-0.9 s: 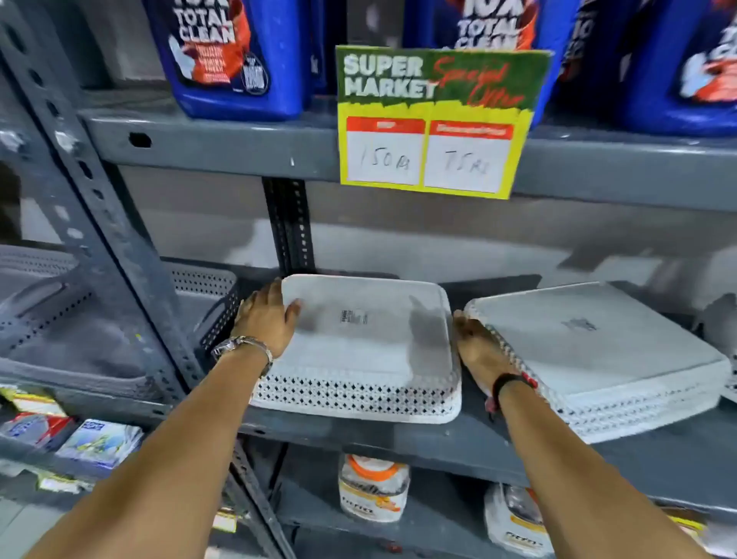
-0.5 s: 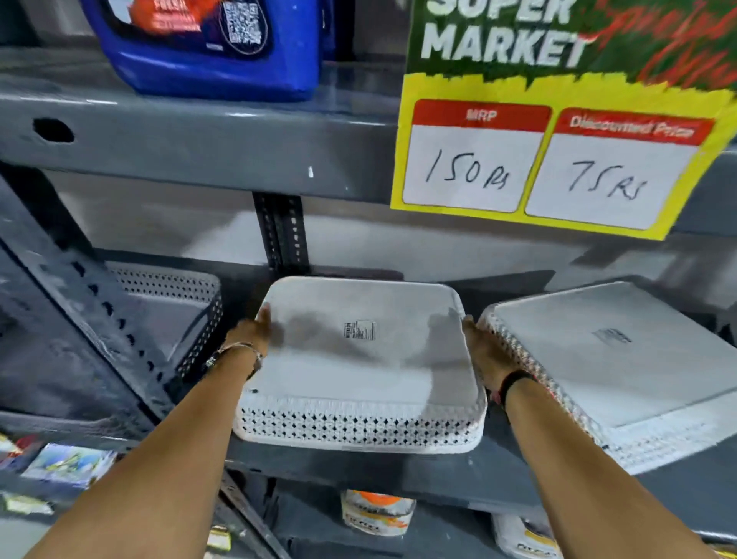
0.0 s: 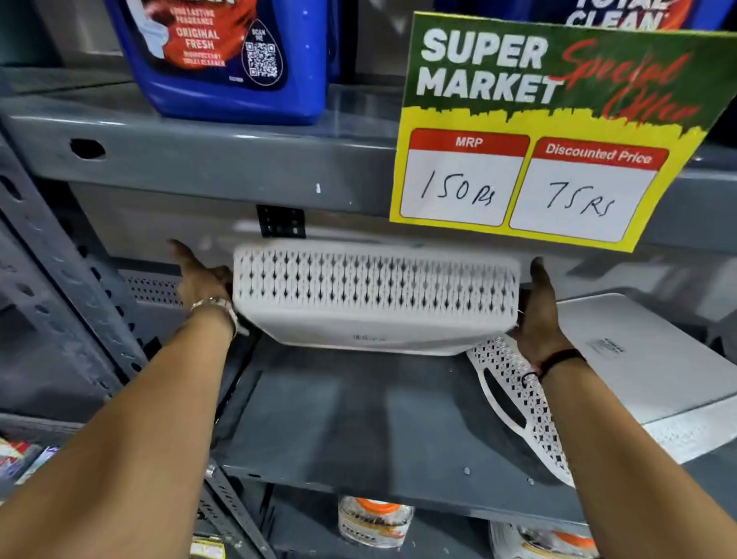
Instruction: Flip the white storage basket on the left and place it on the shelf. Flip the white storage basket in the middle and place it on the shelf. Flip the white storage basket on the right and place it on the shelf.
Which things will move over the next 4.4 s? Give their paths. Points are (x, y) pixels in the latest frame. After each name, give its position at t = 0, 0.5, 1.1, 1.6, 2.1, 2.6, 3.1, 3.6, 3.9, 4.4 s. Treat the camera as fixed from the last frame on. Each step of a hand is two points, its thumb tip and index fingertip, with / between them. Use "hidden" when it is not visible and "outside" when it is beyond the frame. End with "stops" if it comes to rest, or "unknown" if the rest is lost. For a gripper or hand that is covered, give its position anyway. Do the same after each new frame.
white perforated storage basket: (374, 297) (360, 389) (325, 384) stops
white perforated storage basket: (628, 378) (628, 378) (628, 378) (620, 383) (619, 319) (610, 402) (595, 418) (532, 402) stops
left hand: (223, 275)/(223, 285) (246, 353)/(239, 357) (452, 292)/(430, 287) (532, 328)/(499, 334) (456, 274)/(456, 288) (508, 365)/(521, 378) (516, 369)/(498, 355) outside outside outside
right hand: (518, 261)/(488, 281) (481, 407)/(496, 413) (659, 325)/(671, 339) (679, 330)/(666, 339) outside outside outside outside outside outside

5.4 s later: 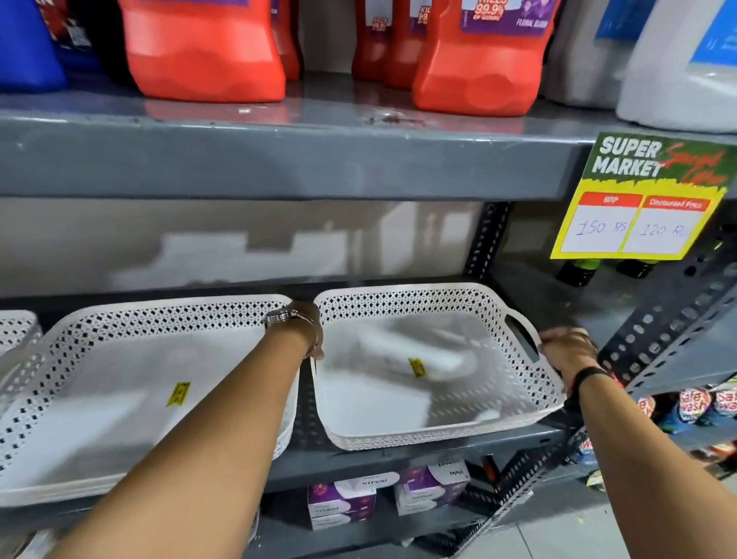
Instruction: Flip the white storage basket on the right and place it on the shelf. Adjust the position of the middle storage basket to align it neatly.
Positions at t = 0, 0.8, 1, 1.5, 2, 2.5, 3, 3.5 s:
white perforated storage basket: (155, 394) (207, 392) (206, 392) (219, 359) (219, 366) (215, 385) stops
white perforated storage basket: (428, 364) (417, 352) stops
left hand: (320, 354)/(305, 352) (9, 360)/outside (15, 363)/(18, 359) (52, 322)/(58, 316) (40, 340)/(51, 314) (18, 371)/(32, 333) (15, 379)/(25, 331) (17, 380)/(38, 338)
right hand: (533, 343)/(533, 345) (291, 334)/(314, 320) (293, 335)/(312, 312) (303, 321)/(306, 288) (304, 330)/(304, 295) (301, 341)/(302, 312) stops

